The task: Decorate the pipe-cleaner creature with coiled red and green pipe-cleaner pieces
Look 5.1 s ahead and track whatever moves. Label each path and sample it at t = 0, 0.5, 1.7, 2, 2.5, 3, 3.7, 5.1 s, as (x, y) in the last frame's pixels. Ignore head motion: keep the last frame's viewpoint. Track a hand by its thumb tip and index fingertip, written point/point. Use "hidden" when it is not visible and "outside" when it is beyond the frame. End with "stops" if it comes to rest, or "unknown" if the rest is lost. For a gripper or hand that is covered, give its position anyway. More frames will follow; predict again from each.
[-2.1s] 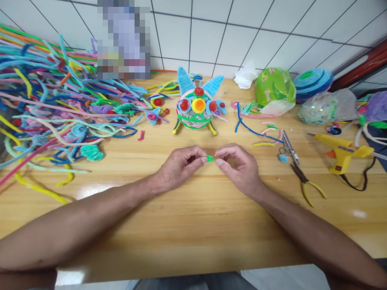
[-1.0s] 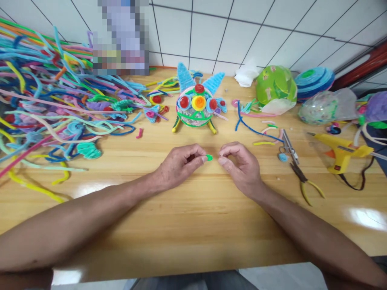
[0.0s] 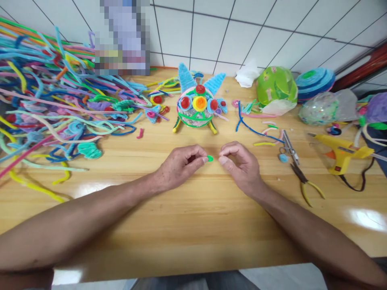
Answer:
right hand: (219, 157)/(221, 158) (218, 159)/(221, 159) (219, 158)/(222, 160) (218, 158)/(222, 160) (218, 160)/(220, 159) (218, 158)/(219, 159) (223, 155)/(224, 160) (214, 162)/(211, 159)

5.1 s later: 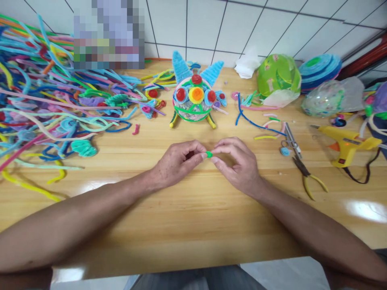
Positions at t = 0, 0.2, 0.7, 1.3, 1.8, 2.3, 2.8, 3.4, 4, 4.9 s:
right hand: (213, 157)/(210, 154) (213, 157)/(210, 152) (212, 156)/(211, 155) (213, 158)/(214, 158) stops

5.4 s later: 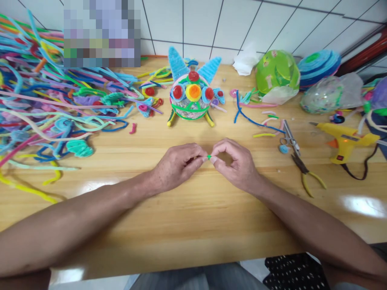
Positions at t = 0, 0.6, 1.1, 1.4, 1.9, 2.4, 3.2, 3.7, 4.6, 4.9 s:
right hand: (213, 157)/(213, 160) (212, 156)/(213, 158) (211, 157)/(212, 157) (212, 157)/(213, 157) (212, 158)/(212, 156) (212, 158)/(210, 155) (221, 147)/(223, 151) (210, 154)/(209, 152) (209, 154)/(207, 155) (209, 154)/(207, 155)

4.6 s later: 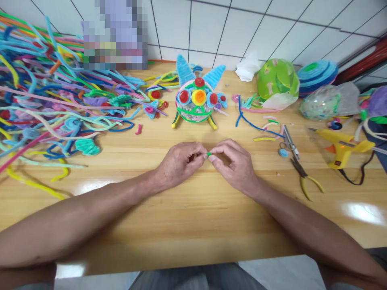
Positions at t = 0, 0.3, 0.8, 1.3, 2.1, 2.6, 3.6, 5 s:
small green pipe-cleaner coil: (209, 154) (209, 154) (209, 153) (205, 145) (203, 144) (203, 139) (191, 132) (200, 143)
left hand: (202, 156)/(205, 162) (202, 156)/(204, 161) (203, 155)/(204, 161) (202, 146)/(200, 151) (203, 146)/(200, 151) (203, 140)/(198, 147) (191, 129)/(186, 134) (198, 140)/(195, 145)
right hand: (211, 155)/(210, 156) (211, 156)/(210, 157) (209, 155)/(209, 157) (221, 144)/(222, 151) (206, 144)/(206, 147) (204, 141)/(203, 139) (217, 124)/(220, 125) (304, 116)/(307, 113)

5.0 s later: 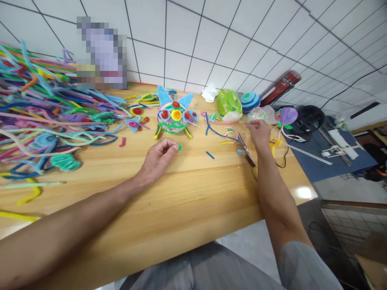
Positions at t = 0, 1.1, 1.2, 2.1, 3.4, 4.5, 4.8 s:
right hand: (248, 126)/(249, 124) (248, 129)/(245, 126) (247, 129)/(245, 125) (263, 106)/(259, 115) (202, 157)/(201, 161) (249, 130)/(244, 128) (247, 125)/(246, 126)

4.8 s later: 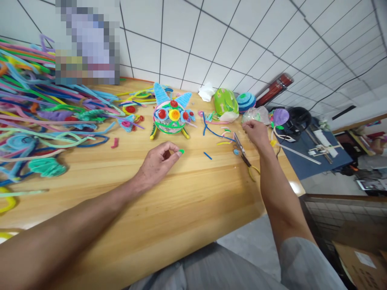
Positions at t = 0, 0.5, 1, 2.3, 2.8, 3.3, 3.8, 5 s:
left hand: (181, 154)/(178, 155) (181, 154)/(178, 155) (181, 154)/(179, 156) (181, 152)/(181, 154) (182, 152)/(181, 153) (183, 150)/(177, 156) (181, 148)/(173, 155) (203, 149)/(194, 147)
right hand: (244, 126)/(242, 126) (243, 129)/(238, 127) (248, 127)/(245, 123) (183, 154)/(185, 156) (183, 153)/(186, 155) (183, 155)/(184, 158) (190, 143)/(194, 147) (200, 142)/(200, 144)

